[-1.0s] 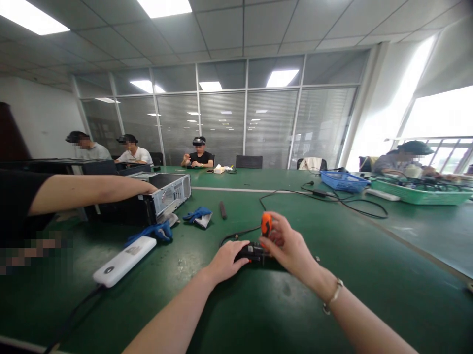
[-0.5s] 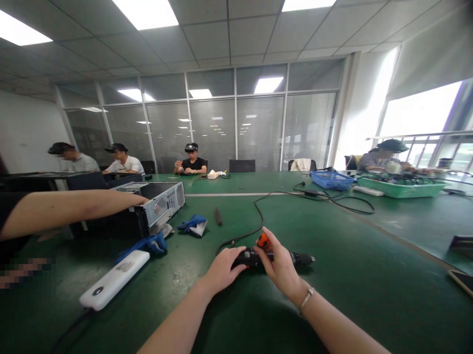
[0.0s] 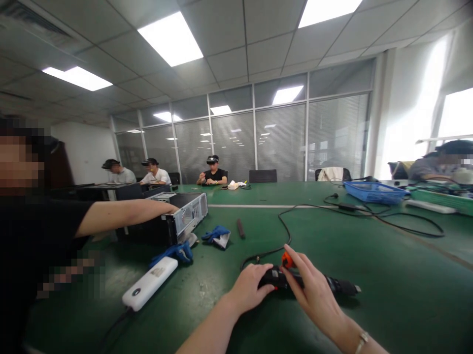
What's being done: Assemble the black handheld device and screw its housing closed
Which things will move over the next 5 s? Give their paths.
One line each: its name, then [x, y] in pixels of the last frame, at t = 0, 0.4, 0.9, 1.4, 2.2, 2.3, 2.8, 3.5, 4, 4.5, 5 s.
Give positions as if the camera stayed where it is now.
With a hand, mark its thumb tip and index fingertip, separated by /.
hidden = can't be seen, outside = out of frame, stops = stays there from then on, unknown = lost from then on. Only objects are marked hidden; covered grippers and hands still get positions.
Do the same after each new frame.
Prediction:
orange-handled screwdriver: [287, 261] [290, 261] [291, 258] [291, 259] [293, 256] [293, 256] [293, 257] [292, 262] [294, 261] [298, 249] [283, 242]
black corded electric driver body: [303, 281] [301, 280] [302, 282] [305, 282] [303, 282] [304, 281] [304, 282] [308, 296] [310, 297] [306, 297] [308, 294]
black plastic housing cover: [285, 276] [288, 277] [287, 279] [287, 279] [288, 276] [287, 275] [287, 277] [289, 290] [291, 290] [295, 291] [292, 287]
left hand: [274, 291]/[274, 268] [273, 290]/[274, 268] [274, 291]/[274, 268] [276, 292]/[275, 268] [275, 289]/[275, 267] [275, 289]/[275, 267] [275, 289]/[275, 268] [275, 306]/[278, 282] [281, 302]/[278, 283] [282, 306]/[278, 282] [282, 302]/[278, 282]
right hand: [288, 271]/[282, 246] [290, 270]/[287, 247] [293, 267]/[289, 243] [292, 272]/[290, 246] [292, 265]/[290, 242] [292, 265]/[289, 244] [294, 268]/[293, 242] [291, 272]/[293, 247] [292, 272]/[296, 245] [294, 259]/[301, 233] [281, 252]/[280, 229]

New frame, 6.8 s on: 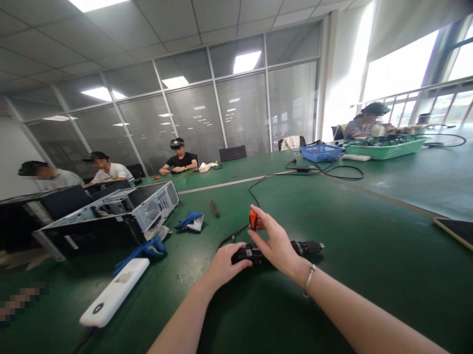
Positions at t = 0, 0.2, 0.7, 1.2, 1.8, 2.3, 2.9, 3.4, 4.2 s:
orange-handled screwdriver: [253, 220] [254, 219] [255, 221] [255, 222] [257, 223] [257, 222] [258, 224] [257, 222] [258, 229]
right hand: [254, 230]/[252, 206] [255, 230]/[253, 207] [255, 231]/[252, 207] [254, 232]/[253, 208] [258, 231]/[253, 208] [258, 230]/[256, 205] [255, 229]/[253, 209] [256, 229]/[253, 209] [256, 238]/[260, 216]

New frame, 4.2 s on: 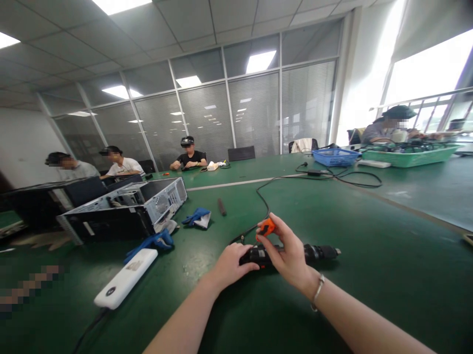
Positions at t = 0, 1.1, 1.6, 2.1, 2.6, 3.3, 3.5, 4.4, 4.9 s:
orange-handled screwdriver: [266, 228] [241, 226] [242, 231] [238, 240] [241, 234] [241, 238] stops
black plastic housing cover: [266, 254] [281, 247] [281, 249] [282, 251] stops
left hand: [260, 269]/[255, 254] [253, 261]/[255, 257] [253, 261]/[254, 257] [249, 261]/[254, 256] [252, 262]/[254, 257] stops
right hand: [263, 237]/[270, 215] [245, 234]/[235, 215] [246, 240]/[237, 219] [241, 247]/[231, 225] [243, 242]/[234, 222] [245, 243]/[230, 225] [244, 244]/[233, 222] [244, 244]/[229, 225] [242, 242]/[231, 226]

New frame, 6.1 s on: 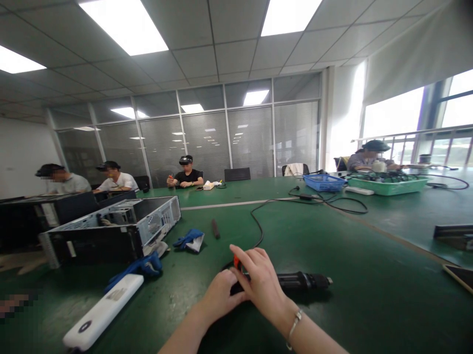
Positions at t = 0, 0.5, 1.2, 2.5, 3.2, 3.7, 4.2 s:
orange-handled screwdriver: [237, 263] [235, 262] [232, 263] [232, 265] [234, 275] [225, 287] hidden
right hand: [237, 267]/[229, 248] [241, 272]/[229, 245] [237, 274]/[228, 248] [237, 270]/[225, 249] [236, 277]/[226, 261] [227, 305]/[218, 271] [253, 349]/[243, 326]

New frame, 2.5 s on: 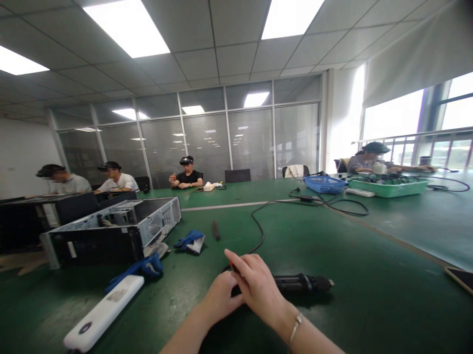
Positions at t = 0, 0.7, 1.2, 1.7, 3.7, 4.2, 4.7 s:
orange-handled screwdriver: [233, 266] [235, 276] [227, 288] hidden hidden hidden hidden
black corded electric driver body: [279, 284] [278, 285] [278, 286] [278, 286] hidden hidden [396, 257]
black plastic housing cover: [278, 282] [279, 283] [276, 283] [273, 283] hidden hidden [383, 238]
right hand: [239, 271]/[226, 250] [238, 278]/[227, 262] [228, 306]/[220, 272] [254, 351]/[245, 328] unknown

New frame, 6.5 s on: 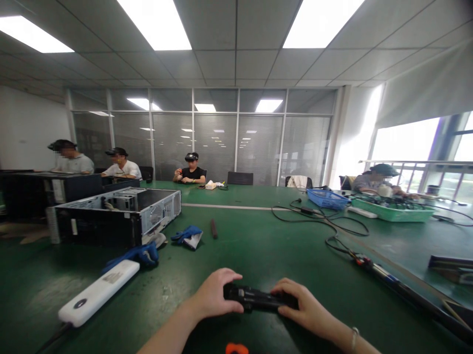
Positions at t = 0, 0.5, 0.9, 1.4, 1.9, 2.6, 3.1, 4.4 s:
black corded electric driver body: [395, 282] [348, 273] [316, 266] [281, 260] [262, 275] [260, 274] [260, 274] [256, 277]
black plastic housing cover: [260, 299] [265, 310] [265, 310] [266, 308] [265, 307] [264, 307] [255, 287] [250, 272]
left hand: [243, 316]/[243, 279] [246, 327]/[244, 299] [246, 325]/[245, 298] [245, 327]/[246, 297] [247, 328]/[247, 296] [244, 327]/[245, 300] [235, 299]/[239, 277] [229, 285]/[234, 263]

